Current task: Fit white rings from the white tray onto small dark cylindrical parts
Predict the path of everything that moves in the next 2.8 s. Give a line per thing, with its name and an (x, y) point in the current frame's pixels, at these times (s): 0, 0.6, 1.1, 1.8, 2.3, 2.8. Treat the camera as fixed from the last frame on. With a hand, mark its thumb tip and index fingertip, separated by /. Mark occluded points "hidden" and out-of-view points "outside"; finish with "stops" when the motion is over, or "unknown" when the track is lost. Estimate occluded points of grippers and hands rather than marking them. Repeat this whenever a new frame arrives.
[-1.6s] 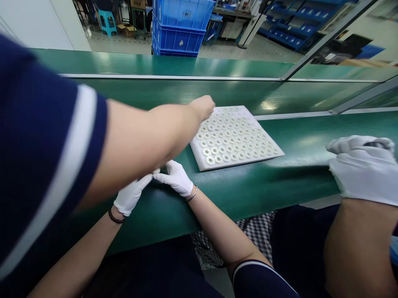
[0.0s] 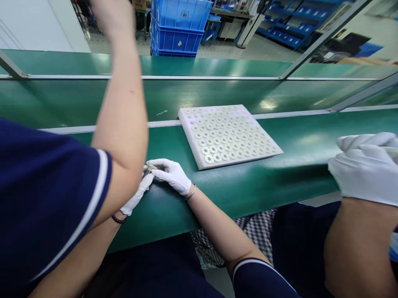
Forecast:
dark cylindrical part with white ring: (149, 169) (147, 174) (148, 175) (152, 178) (153, 174) (151, 174)
left hand: (153, 173)/(150, 170) (152, 175)/(147, 169) (150, 176)/(148, 171) (155, 177)/(154, 171) (155, 177)/(154, 167) (147, 171)/(151, 160)
right hand: (152, 173)/(148, 163) (153, 172)/(150, 165) (154, 174)/(155, 168) (152, 168)/(148, 165) (150, 172)/(147, 173) (150, 175)/(144, 171)

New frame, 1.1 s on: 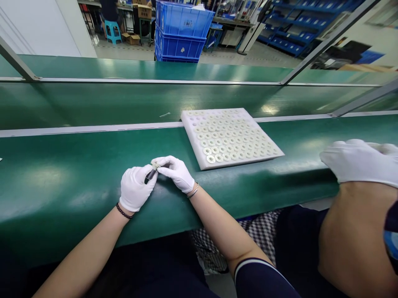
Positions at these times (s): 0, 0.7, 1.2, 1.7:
left hand: (154, 173)/(152, 168) (158, 175)/(157, 169) (159, 174)/(158, 165) (151, 168)/(154, 158)
right hand: (158, 170)/(159, 165) (156, 165)/(151, 163) (154, 169)/(151, 170) (154, 172)/(148, 169)

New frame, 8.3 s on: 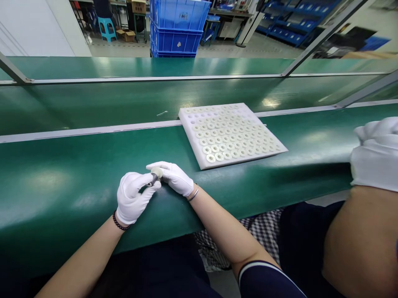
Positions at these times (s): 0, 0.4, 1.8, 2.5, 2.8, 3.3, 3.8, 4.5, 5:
right hand: (155, 171)/(147, 167) (155, 171)/(147, 169) (157, 167)/(150, 168) (159, 165)/(149, 163) stops

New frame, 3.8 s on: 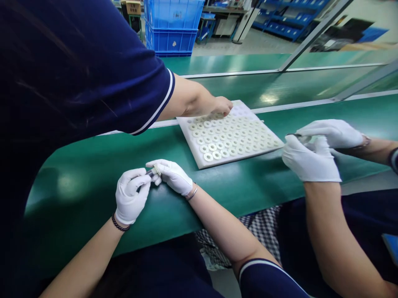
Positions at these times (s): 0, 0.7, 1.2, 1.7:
left hand: (146, 180)/(149, 179) (150, 182)/(155, 183) (150, 181)/(147, 171) (154, 183)/(149, 174)
right hand: (156, 166)/(147, 165) (155, 167)/(146, 167) (156, 164)/(148, 169) (156, 161)/(156, 175)

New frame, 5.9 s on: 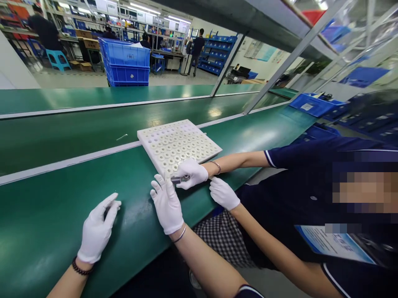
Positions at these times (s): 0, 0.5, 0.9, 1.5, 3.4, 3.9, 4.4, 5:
dark cylindrical part with white ring: (173, 180) (116, 207) (115, 197) (113, 198) (113, 197) (115, 194) stops
left hand: (117, 205)/(115, 195) (107, 207)/(114, 190) (112, 201)/(112, 193) (115, 202)/(111, 194) (104, 198)/(108, 197) (114, 201)/(112, 191) unknown
right hand: (169, 180)/(166, 173) (110, 212)/(119, 231) (123, 177)/(119, 206) (117, 188)/(114, 191) (113, 198)/(109, 193) (117, 187)/(113, 186) stops

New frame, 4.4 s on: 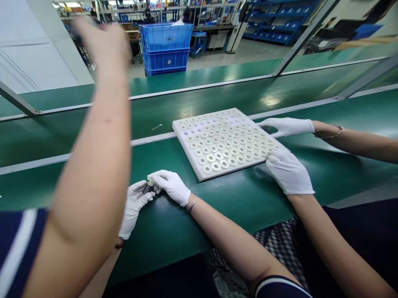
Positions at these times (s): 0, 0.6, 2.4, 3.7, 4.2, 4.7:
right hand: (151, 177)/(148, 179) (152, 176)/(149, 178) (187, 157)/(183, 154) unknown

